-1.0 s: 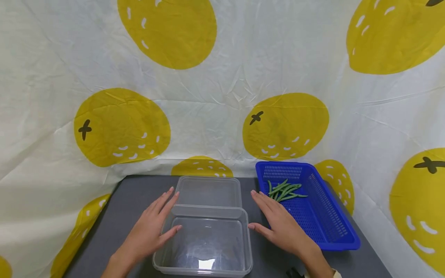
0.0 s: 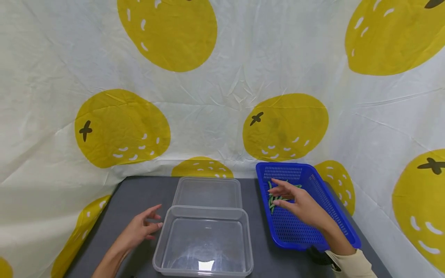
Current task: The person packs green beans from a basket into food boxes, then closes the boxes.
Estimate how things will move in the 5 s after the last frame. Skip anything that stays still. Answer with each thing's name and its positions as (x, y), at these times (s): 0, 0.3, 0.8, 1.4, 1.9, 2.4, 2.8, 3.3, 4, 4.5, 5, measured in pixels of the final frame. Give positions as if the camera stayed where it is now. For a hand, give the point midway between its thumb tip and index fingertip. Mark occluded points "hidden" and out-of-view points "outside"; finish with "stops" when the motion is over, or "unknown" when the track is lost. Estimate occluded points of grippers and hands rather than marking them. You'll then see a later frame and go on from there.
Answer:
green bean: (283, 199) (283, 199) (283, 199) (283, 199) (283, 199) (283, 199) (283, 200) (285, 207) (286, 193) (281, 183) (272, 186)
right hand: (277, 192) (281, 190) (283, 190) (288, 188) (289, 194) (291, 198) (294, 201) (296, 207) (301, 193) (297, 187) (286, 190)

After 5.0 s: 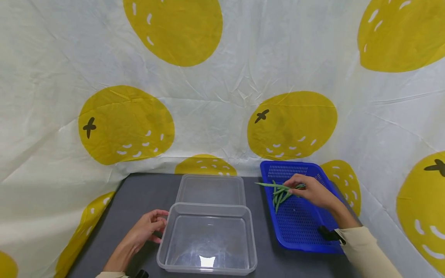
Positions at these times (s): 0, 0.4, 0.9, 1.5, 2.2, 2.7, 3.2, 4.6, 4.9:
green bean: (277, 185) (267, 190) (254, 197) (237, 207) (221, 224) (213, 236) (212, 243) stops
right hand: (292, 190) (280, 196) (266, 203) (250, 212) (235, 229) (229, 240) (240, 226) (283, 196) (287, 194)

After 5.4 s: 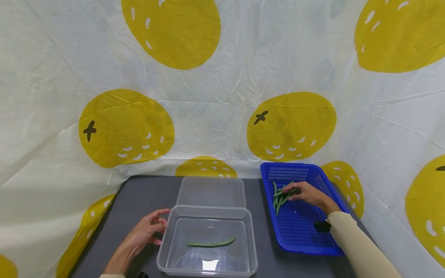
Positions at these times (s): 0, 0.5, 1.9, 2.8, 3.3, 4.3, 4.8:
green bean: hidden (293, 199) (299, 198) (292, 191) (287, 190) (268, 199) (258, 206)
right hand: (292, 196) (298, 199) (304, 198) (294, 190) (288, 190) (268, 200) (258, 205)

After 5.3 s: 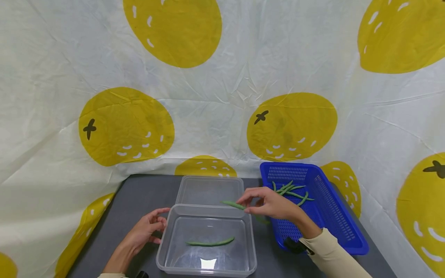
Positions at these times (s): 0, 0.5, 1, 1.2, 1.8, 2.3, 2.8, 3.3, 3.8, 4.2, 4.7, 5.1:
green bean: (247, 209) (234, 214) (212, 247) stops
green bean: (302, 202) (302, 202) (302, 202) (302, 202) (302, 202) (302, 202) (302, 202) (302, 202) (302, 202) (300, 208) (296, 204) (292, 199)
right hand: (247, 209) (234, 214) (234, 218) (244, 212) (274, 197) (287, 194) (296, 197) (300, 200) (303, 203) (307, 205) (303, 205) (299, 200)

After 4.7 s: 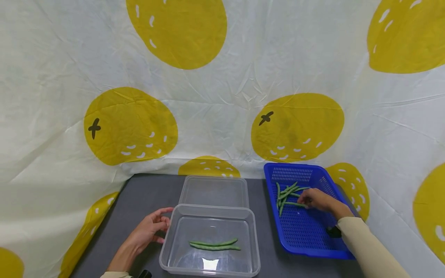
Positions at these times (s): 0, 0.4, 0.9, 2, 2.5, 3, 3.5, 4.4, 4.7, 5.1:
green bean: (302, 205) (298, 199) (290, 197) (252, 207) (238, 214) (223, 225) (220, 257) stops
right hand: (308, 207) (304, 202) (295, 199) (258, 209) (245, 215) (231, 228) (232, 227) (264, 205) (271, 200) (281, 193)

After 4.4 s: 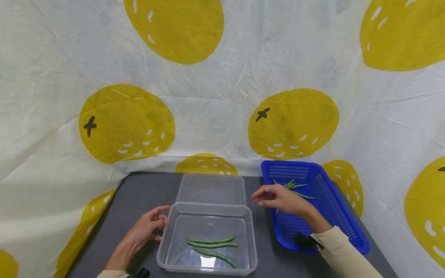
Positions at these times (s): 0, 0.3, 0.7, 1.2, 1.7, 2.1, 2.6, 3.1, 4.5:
green bean: (301, 195) hidden hidden hidden hidden hidden (290, 192) (289, 192) (293, 196)
right hand: (261, 203) (268, 198) (278, 191) (285, 190) (292, 192) (293, 191) stops

